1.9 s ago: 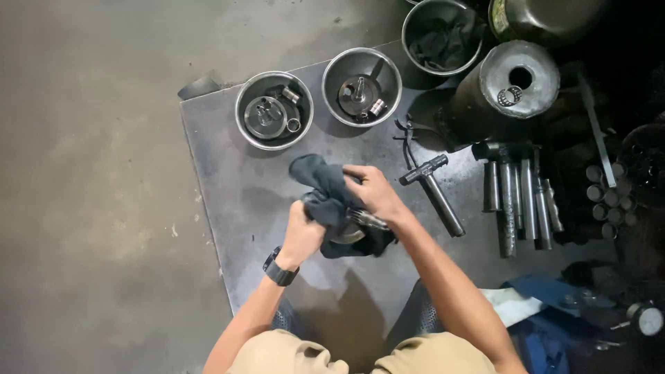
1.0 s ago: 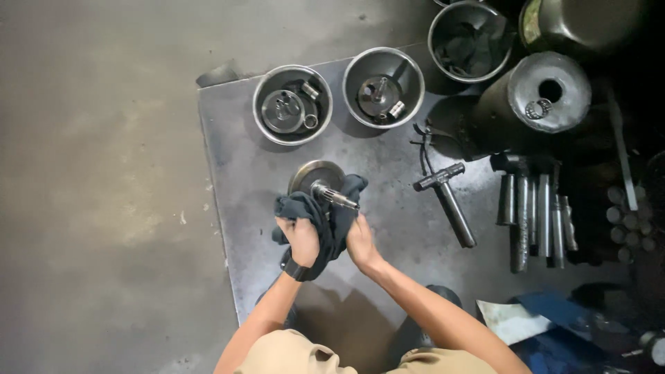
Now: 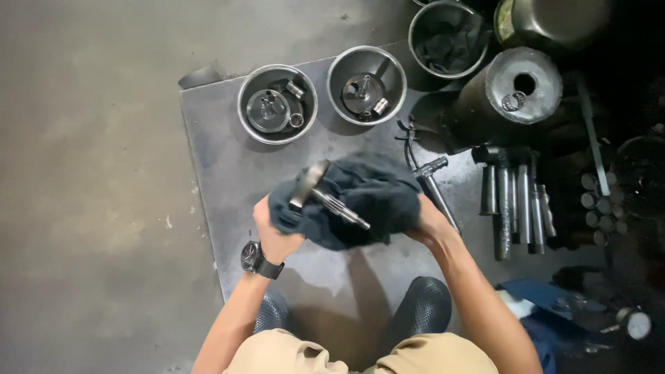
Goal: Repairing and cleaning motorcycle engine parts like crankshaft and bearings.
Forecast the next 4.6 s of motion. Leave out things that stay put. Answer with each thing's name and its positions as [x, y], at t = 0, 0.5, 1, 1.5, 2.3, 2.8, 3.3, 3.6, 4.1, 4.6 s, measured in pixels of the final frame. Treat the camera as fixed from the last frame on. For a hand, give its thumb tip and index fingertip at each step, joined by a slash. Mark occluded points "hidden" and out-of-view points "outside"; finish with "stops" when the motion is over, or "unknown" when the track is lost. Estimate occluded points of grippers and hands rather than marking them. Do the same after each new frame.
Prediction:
steel crankshaft half: [314, 190] [346, 198] [352, 213] [352, 214] [312, 197] [308, 198] [305, 198] [309, 204] [328, 202] [326, 211]
dark grey rag: [355, 203] [344, 211] [352, 208] [343, 228] [329, 218] [338, 235] [345, 218] [347, 225] [338, 213] [374, 209]
left hand: [309, 205]/[295, 190] [331, 220]/[328, 185] [339, 237]/[329, 181] [337, 247]/[333, 190] [311, 216]/[304, 191] [301, 217]/[301, 191] [295, 201]/[303, 196] [310, 216]/[308, 196] [297, 199]/[313, 197] [298, 223]/[303, 212]
right hand: [394, 195]/[383, 189] [349, 218]/[344, 201] [348, 226]/[346, 196] [352, 226]/[342, 218] [342, 235]/[332, 222] [370, 216]/[359, 216] [362, 232]/[365, 215] [378, 217]/[374, 207] [342, 221]/[337, 209] [380, 205]/[378, 190]

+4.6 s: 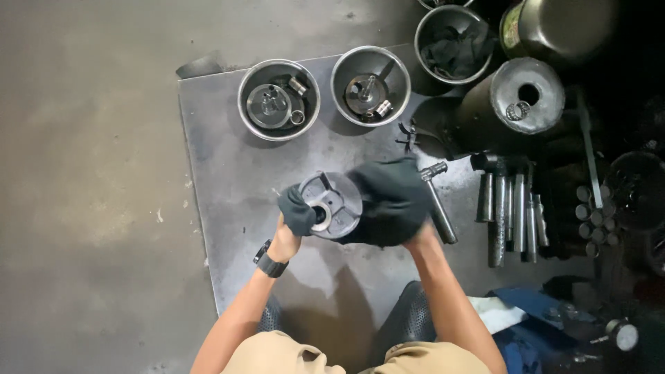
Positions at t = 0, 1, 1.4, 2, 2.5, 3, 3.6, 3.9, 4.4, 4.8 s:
steel crankshaft half: [330, 205] [312, 199] [319, 203] [313, 201] [317, 200] [320, 214] [332, 194] [383, 200] [411, 53] [399, 70]
dark grey rag: [379, 205] [350, 206] [348, 213] [372, 207] [329, 202] [334, 202] [359, 220] [337, 207] [364, 216] [364, 219]
left hand: [302, 215]/[307, 204] [304, 216]/[288, 198] [309, 220]/[303, 204] [276, 203]/[282, 189] [297, 196]/[301, 195] [312, 187]/[315, 188] [300, 193]/[299, 184] [365, 210]/[355, 202] [340, 200]/[337, 209] [330, 199]/[327, 204]
right hand: [385, 200]/[384, 185] [360, 199]/[356, 192] [350, 216]/[348, 209] [422, 196]/[418, 191] [365, 247]/[363, 224] [358, 233]/[360, 207] [395, 214]/[413, 180] [369, 225]/[373, 187] [415, 53]/[416, 64] [409, 68]/[416, 79]

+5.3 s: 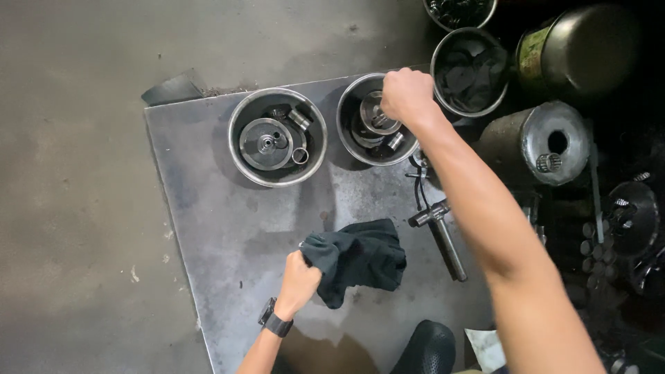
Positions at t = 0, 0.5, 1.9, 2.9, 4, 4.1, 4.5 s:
steel crankshaft half: [379, 112] [381, 118] [364, 118] [344, 140] stops
dark grey rag: [353, 259] [337, 264] [453, 104] stops
left hand: [324, 258]/[322, 260] [315, 284]/[303, 236] [327, 245]/[328, 236] outside unknown
right hand: [395, 103]/[397, 98] [365, 270]/[359, 241] [369, 107]/[377, 106] [468, 242]/[460, 235] unknown

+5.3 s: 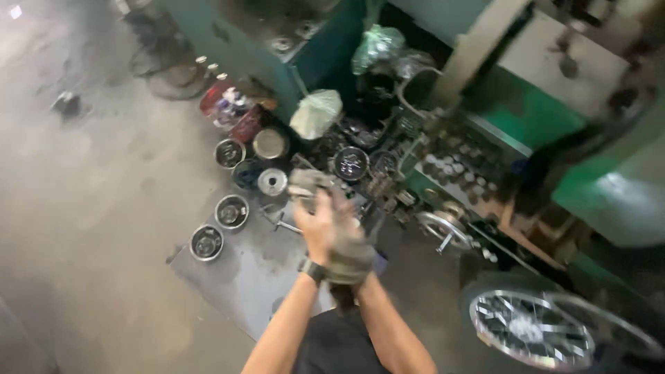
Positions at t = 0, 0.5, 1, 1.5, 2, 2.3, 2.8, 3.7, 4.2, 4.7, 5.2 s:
beige cloth: [338, 231] [392, 228] [479, 144] hidden hidden hidden hidden hidden hidden hidden hidden
left hand: [320, 189]/[311, 176] [419, 183]/[422, 165] [360, 242]/[363, 224] [194, 365]/[193, 359] outside [58, 347]/[63, 339] outside outside outside outside outside
right hand: [327, 214]/[325, 187] [409, 215]/[415, 205] [493, 125]/[514, 121] [244, 328]/[242, 326] [136, 309]/[140, 306] [84, 284]/[91, 286] outside outside outside outside outside

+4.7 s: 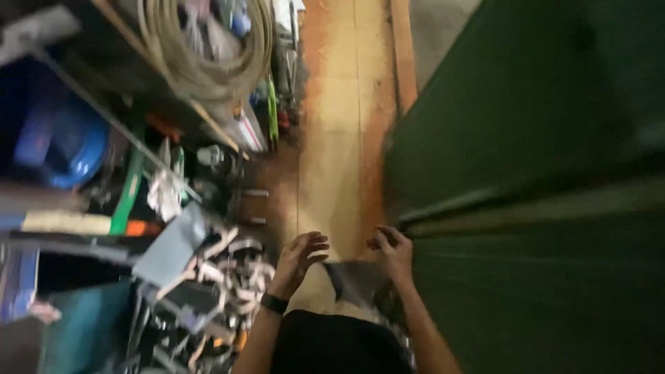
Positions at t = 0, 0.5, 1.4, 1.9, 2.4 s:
left hand: [309, 236]/[324, 236] [378, 176]/[383, 187] [479, 188]/[475, 197] [555, 168]/[551, 167] [344, 288]/[332, 320]
right hand: [383, 237]/[382, 232] [440, 219]/[432, 218] [497, 262]/[492, 256] [571, 245]/[564, 241] [455, 205]/[450, 208]

